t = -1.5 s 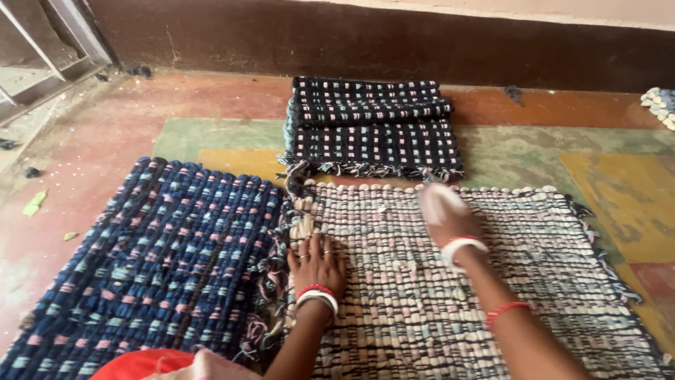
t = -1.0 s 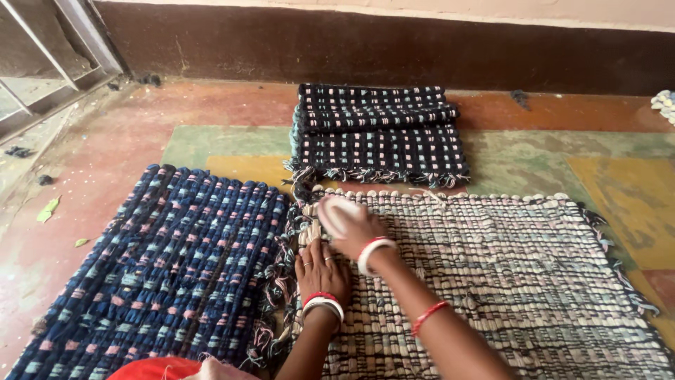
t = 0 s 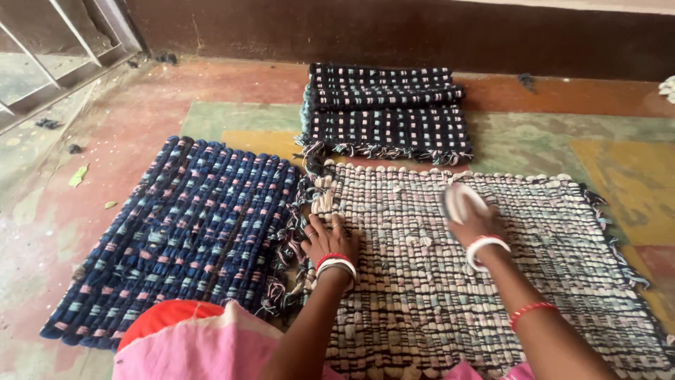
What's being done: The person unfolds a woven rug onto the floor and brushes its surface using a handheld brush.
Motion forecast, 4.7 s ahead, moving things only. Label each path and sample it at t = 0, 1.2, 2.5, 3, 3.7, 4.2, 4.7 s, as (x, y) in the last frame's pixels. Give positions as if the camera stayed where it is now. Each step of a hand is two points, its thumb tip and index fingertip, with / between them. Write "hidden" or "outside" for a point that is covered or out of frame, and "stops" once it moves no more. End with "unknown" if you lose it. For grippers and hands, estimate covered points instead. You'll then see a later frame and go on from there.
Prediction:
white oval scrub brush: (463, 205) (482, 215) (492, 226) (425, 199) (390, 220) (473, 220) (472, 232)
beige woven rug: (459, 269) (383, 239) (384, 262) (386, 264) (388, 260) (376, 249) (376, 251)
left hand: (356, 232)/(332, 213) (357, 233)/(349, 213) (362, 240)/(348, 224) (354, 231)/(341, 224) (365, 247)/(343, 218) (351, 239)/(341, 214) (358, 263)/(351, 229)
right hand: (449, 223)/(468, 196) (465, 231)/(486, 202) (478, 243)/(500, 216) (410, 226)/(418, 194) (386, 244)/(392, 211) (453, 229)/(469, 209) (457, 251)/(473, 217)

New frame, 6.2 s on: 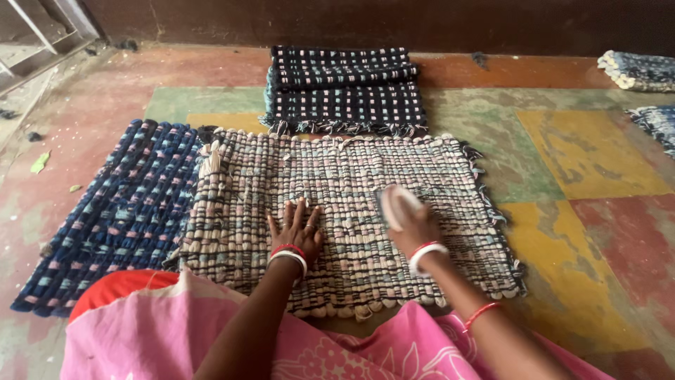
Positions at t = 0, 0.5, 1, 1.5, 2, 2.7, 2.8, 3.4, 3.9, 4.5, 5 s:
white oval scrub brush: (400, 207) (364, 234) (442, 211) (441, 211) (342, 242) (350, 251) (369, 246) (348, 247) (445, 227) (460, 222) (403, 215)
beige woven rug: (340, 215) (345, 214) (339, 209) (333, 210) (338, 206) (348, 208) (343, 209) (341, 207) (329, 209) (321, 209) (328, 219)
left hand: (319, 233)/(318, 206) (326, 238)/(319, 209) (329, 244)/(321, 210) (313, 225)/(320, 199) (312, 236)/(314, 214) (331, 249)/(315, 215) (330, 251)/(312, 215) (321, 250)/(310, 214) (302, 244)/(311, 214) (307, 232)/(304, 216) (308, 232)/(301, 215)
right hand: (391, 234)/(400, 199) (354, 253)/(379, 236) (426, 229)/(446, 194) (430, 233)/(447, 200) (343, 272)/(361, 228) (348, 283)/(349, 239) (373, 272)/(371, 233) (350, 275)/(346, 235) (424, 243)/(446, 214) (439, 238)/(452, 217) (395, 238)/(403, 210)

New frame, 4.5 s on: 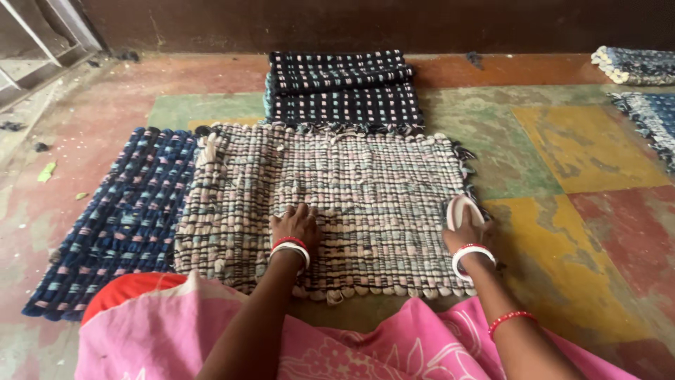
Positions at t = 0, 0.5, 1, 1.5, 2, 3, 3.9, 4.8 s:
white oval scrub brush: (463, 214) (407, 208) (340, 218) (425, 206) (443, 199) (403, 202) (349, 215) (435, 197)
beige woven rug: (327, 204) (335, 213) stops
right hand: (443, 230)/(455, 210) (399, 231)/(407, 203) (343, 239)/(340, 196) (411, 210)/(427, 206) (423, 214)/(441, 186) (392, 212)/(404, 193) (347, 242)/(373, 208) (424, 213)/(438, 189)

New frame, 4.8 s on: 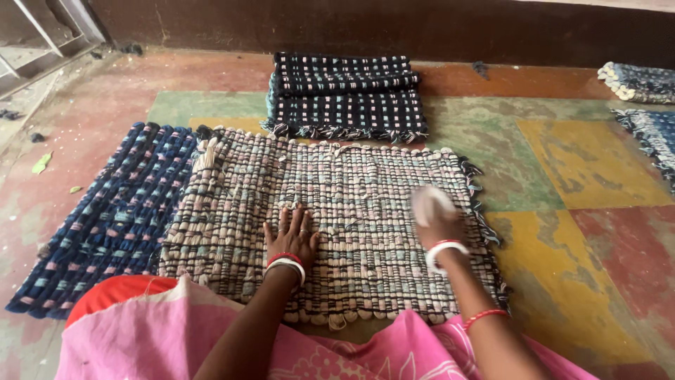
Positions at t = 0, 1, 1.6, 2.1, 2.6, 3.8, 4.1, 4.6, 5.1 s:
white oval scrub brush: (432, 207) (421, 214) (454, 211) (389, 208) (347, 221) (442, 212) (333, 228) (428, 212) (418, 209)
right hand: (421, 222)/(435, 198) (405, 225)/(426, 205) (437, 225)/(462, 204) (384, 229)/(392, 202) (337, 242)/(355, 215) (425, 228)/(446, 206) (336, 252)/(341, 218) (408, 221)/(433, 196) (403, 226)/(419, 196)

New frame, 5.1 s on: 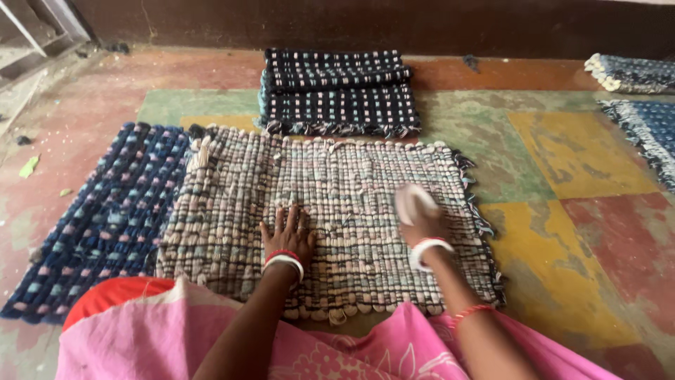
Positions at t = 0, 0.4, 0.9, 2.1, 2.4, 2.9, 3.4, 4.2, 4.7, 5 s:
white oval scrub brush: (416, 206) (362, 215) (450, 202) (326, 181) (425, 174) (344, 172) (365, 169) (405, 184) (439, 192) (384, 198)
left hand: (314, 233)/(305, 210) (313, 231)/(303, 209) (313, 229)/(302, 208) (306, 198)/(300, 191) (307, 195)/(299, 187) (306, 197)/(300, 182) (309, 198)/(301, 185) (315, 207)/(300, 185) (321, 219)/(311, 195) (323, 220)/(316, 198)
right hand: (401, 224)/(416, 194) (357, 231)/(362, 218) (432, 219)/(455, 198) (325, 209)/(324, 175) (409, 190)/(423, 162) (337, 190)/(350, 166) (353, 189)/(363, 165) (389, 203)/(407, 179) (421, 210)/(436, 184) (369, 220)/(384, 191)

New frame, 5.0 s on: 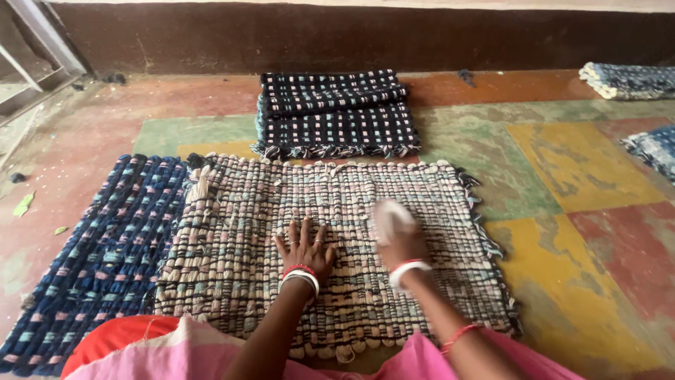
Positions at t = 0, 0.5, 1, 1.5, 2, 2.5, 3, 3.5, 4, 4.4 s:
white oval scrub brush: (392, 221) (423, 215) (374, 215) (413, 218) (446, 229) (372, 242) (390, 249) (448, 253) (448, 250) (390, 259)
beige woven rug: (331, 245) (333, 242) (307, 238) (310, 233) (309, 236) (317, 237) (317, 237) (315, 234) (316, 237) (320, 237)
left hand: (331, 247)/(322, 225) (347, 256)/(328, 221) (313, 246)/(304, 212) (325, 246)/(331, 224) (336, 256)/(327, 228) (337, 256)/(329, 229) (336, 260)/(325, 233) stops
right hand: (378, 245)/(392, 213) (414, 239)/(425, 207) (369, 243)/(376, 211) (406, 235)/(425, 220) (431, 250)/(445, 219) (368, 271)/(372, 234) (383, 272)/(397, 242) (433, 274)/(455, 236) (431, 276)/(450, 240) (373, 285)/(405, 253)

